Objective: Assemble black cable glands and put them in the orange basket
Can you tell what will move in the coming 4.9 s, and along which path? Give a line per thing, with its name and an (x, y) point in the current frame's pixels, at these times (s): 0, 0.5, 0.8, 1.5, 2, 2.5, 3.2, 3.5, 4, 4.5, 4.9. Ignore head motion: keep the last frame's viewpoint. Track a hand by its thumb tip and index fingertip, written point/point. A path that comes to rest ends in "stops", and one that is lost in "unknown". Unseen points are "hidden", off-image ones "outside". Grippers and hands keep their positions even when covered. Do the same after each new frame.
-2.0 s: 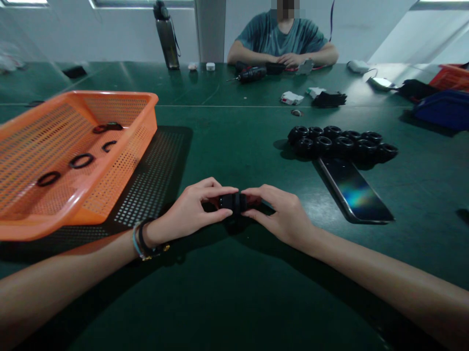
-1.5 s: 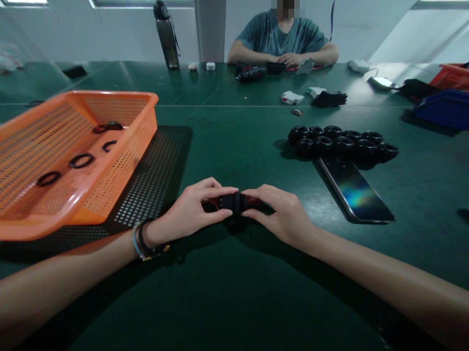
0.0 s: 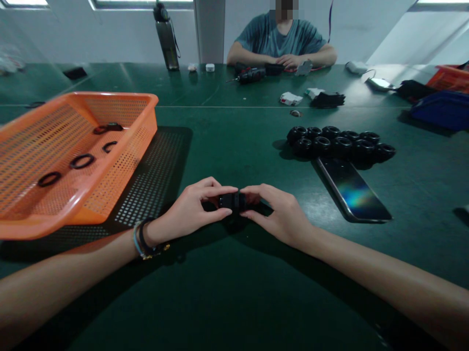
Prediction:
left hand: (229, 210)/(238, 192) (229, 210)/(238, 193) (229, 210)/(238, 193) (230, 211)/(237, 196) (230, 211)/(236, 196) (231, 211)/(236, 195) (233, 214)/(230, 196) stops

